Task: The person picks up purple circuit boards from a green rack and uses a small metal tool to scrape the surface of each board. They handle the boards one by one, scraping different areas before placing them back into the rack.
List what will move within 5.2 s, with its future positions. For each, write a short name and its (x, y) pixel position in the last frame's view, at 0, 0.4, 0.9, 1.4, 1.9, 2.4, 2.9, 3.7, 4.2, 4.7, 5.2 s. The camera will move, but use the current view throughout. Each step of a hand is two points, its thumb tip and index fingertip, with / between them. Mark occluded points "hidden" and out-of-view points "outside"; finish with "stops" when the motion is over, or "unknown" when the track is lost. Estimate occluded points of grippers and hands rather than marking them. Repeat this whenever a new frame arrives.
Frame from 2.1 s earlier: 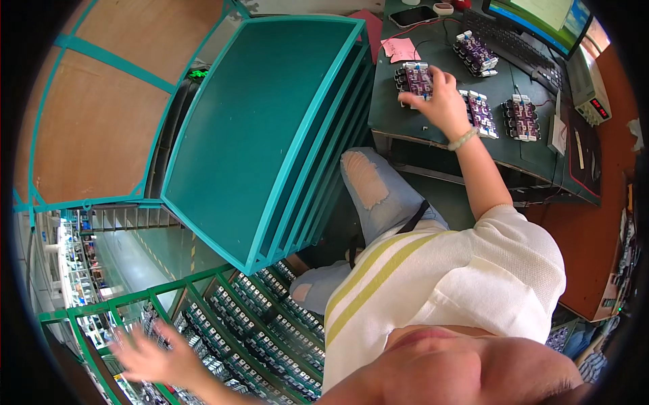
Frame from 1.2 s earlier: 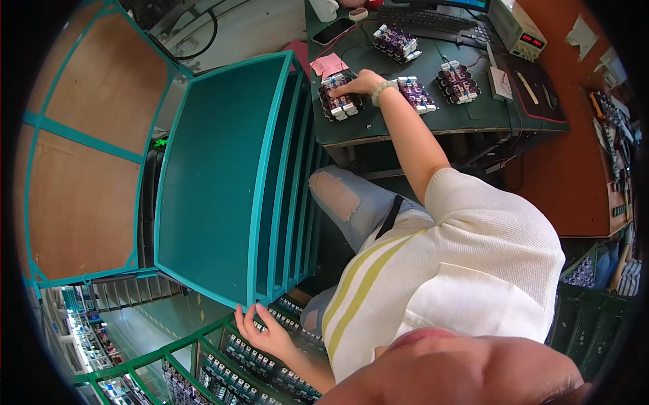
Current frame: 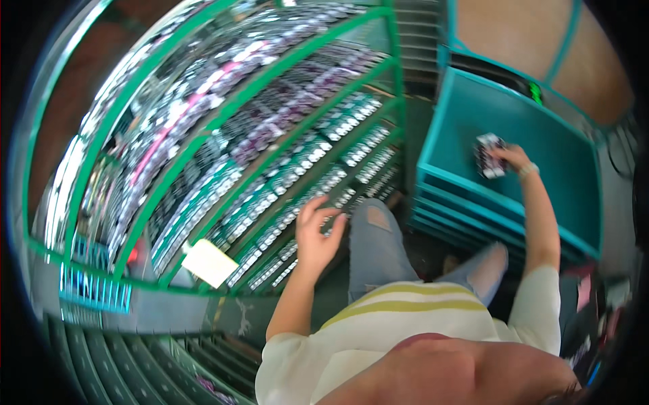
metal scraper blade with taped handle: hidden hidden outside outside outside (162, 10) outside (143, 11) (135, 22) (136, 19) outside
purple circuit board: hidden hidden hidden (91, 43) (108, 37) (106, 46) (95, 65) (103, 59) (100, 62) (101, 60) hidden
purple circuit board: hidden hidden outside outside outside outside outside (135, 21) (126, 31) (124, 31) (122, 26)
purple circuit board: hidden hidden outside outside outside (159, 11) stops
left hand: (340, 219)/(336, 213) (254, 110)/(246, 96) unknown
right hand: (492, 151)/(493, 152) (497, 170)/(514, 158) outside outside outside (155, 16)/(170, 8) outside (143, 18)/(144, 17) (129, 31)/(137, 26) (128, 29)/(133, 24) outside

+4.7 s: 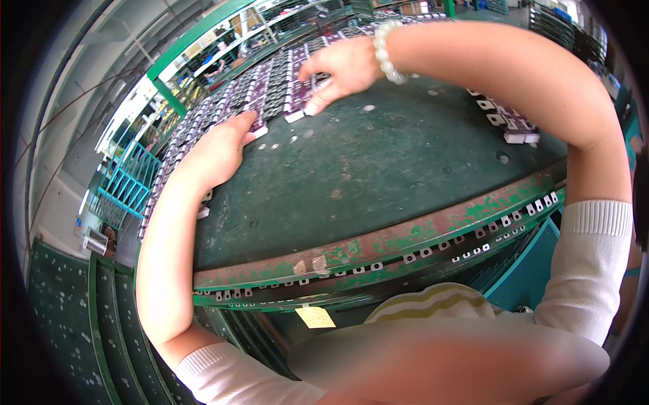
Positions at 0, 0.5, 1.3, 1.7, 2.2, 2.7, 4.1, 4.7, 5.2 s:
metal scraper blade with taped handle: (319, 85) (528, 99) (384, 69) (419, 53) (405, 42) (390, 43) (578, 313) hidden hidden
purple circuit board: (510, 119) (503, 112) (355, 77) (363, 78) (359, 73) hidden hidden hidden hidden
purple circuit board: (535, 103) (536, 104) (387, 69) (404, 64) (393, 46) (377, 40) hidden hidden hidden
left hand: (252, 134)/(254, 114) (285, 125)/(292, 93) (289, 130)/(295, 101) (342, 106)/(339, 66) (362, 94)/(354, 76) unknown
right hand: (313, 115)/(308, 78) (540, 155)/(500, 86) (379, 97)/(371, 65) (423, 83)/(412, 54) (408, 58)/(398, 44) (393, 53)/(379, 44) (570, 314)/(567, 310) (448, 391)/(448, 391) (448, 378)/(445, 380)

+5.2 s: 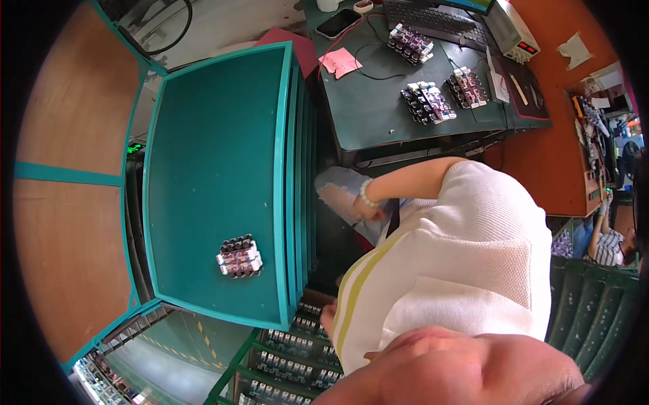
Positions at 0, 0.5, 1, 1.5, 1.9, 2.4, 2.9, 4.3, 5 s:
stack of purple circuit boards: (239, 257) (239, 257) (239, 257) (231, 252) (234, 245) (233, 254) (231, 255) (245, 296) (245, 296)
metal scraper blade with taped handle: hidden (329, 217) (308, 239) (221, 231) hidden hidden hidden (296, 294) (297, 302)
left hand: (331, 305)/(339, 309) outside (534, 393)/(541, 375) outside/(419, 403) (296, 386)/(292, 391) (313, 393)/(307, 402) (324, 367)/(321, 378) (324, 340)/(315, 321) (332, 338)/(322, 331)
right hand: (371, 221)/(376, 218) (334, 232)/(337, 239) (311, 256)/(314, 259) (229, 257)/(233, 227) (233, 252)/(236, 226) (242, 265)/(226, 231) (247, 263)/(220, 249) (307, 311)/(305, 315) (309, 318)/(311, 317)

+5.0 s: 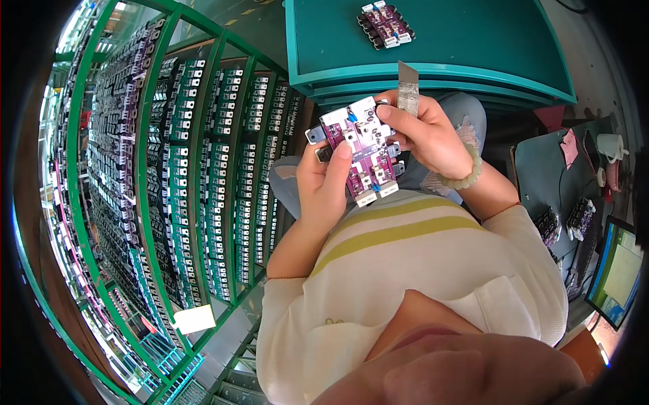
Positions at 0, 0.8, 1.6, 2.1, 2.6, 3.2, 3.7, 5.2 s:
purple circuit board: (358, 151) (361, 159) (348, 157) (350, 157) (346, 151) (344, 150) (346, 150) (345, 140)
metal scraper blade with taped handle: (408, 92) (418, 110) (378, 140) (379, 138) (377, 135) (375, 133) (377, 135) (406, 110)
left hand: (341, 147)/(344, 132) (347, 160)/(347, 141) (324, 158)/(327, 141) (325, 154)/(329, 137) (324, 149)/(328, 133) (322, 150)/(327, 133) (323, 150)/(327, 135) (316, 137)/(326, 123)
right hand: (382, 109)/(373, 113) (382, 137)/(370, 106) (387, 157)/(398, 131) (387, 156)/(399, 133) (385, 152)/(397, 129) (385, 148)/(394, 128) (386, 150)/(395, 128) (390, 132)/(377, 127)

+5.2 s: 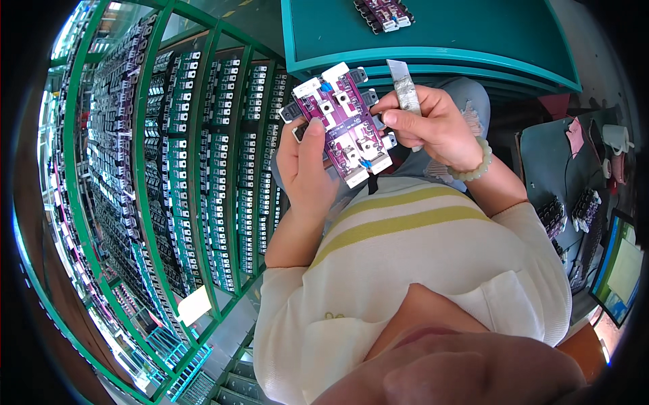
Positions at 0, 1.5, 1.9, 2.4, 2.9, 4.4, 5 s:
purple circuit board: (342, 125) (344, 119) (356, 119) (351, 113) (350, 94) (378, 111) (380, 109)
metal scraper blade with taped handle: (406, 93) (424, 89) (436, 72) (447, 80) (449, 81) (445, 55) (446, 55)
left hand: (311, 123)/(321, 108) (332, 127)/(319, 99) (357, 135)/(364, 126) (346, 132)/(319, 119) (317, 122)/(342, 77) (313, 129)/(355, 88) (309, 116)/(356, 82)
right hand: (389, 116)/(376, 111) (394, 113)/(385, 104) (420, 90)/(396, 86) (414, 98)/(399, 93) (420, 96)/(405, 93) (423, 65)/(408, 68) (428, 65)/(408, 64)

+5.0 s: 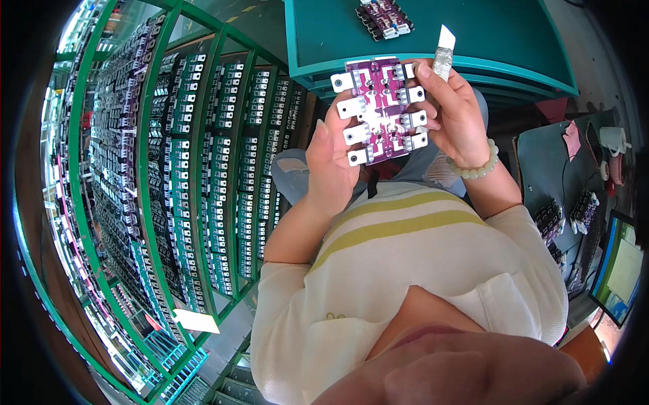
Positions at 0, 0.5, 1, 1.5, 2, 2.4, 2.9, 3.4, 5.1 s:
purple circuit board: (380, 110) (380, 113) (379, 114) (371, 116) (338, 107) (337, 104) (343, 93) (361, 91) (372, 106)
metal scraper blade with taped handle: (443, 59) (445, 59) (443, 62) (444, 70) (434, 102) (434, 96) (421, 81) (427, 74) (445, 81)
left hand: (313, 115)/(357, 86) (322, 116)/(360, 85) (310, 122)/(353, 87) (301, 133)/(337, 92) (316, 124)/(306, 91) (316, 123)/(311, 92) (322, 109)/(316, 80) (368, 115)/(340, 76) (359, 133)/(362, 91)
right hand: (426, 69)/(407, 68) (428, 70)/(408, 70) (425, 70)/(406, 74) (426, 80)/(407, 85) (402, 117)/(396, 114) (399, 114)/(401, 116) (397, 92)/(390, 91) (408, 84)/(403, 91) (424, 91)/(417, 107)

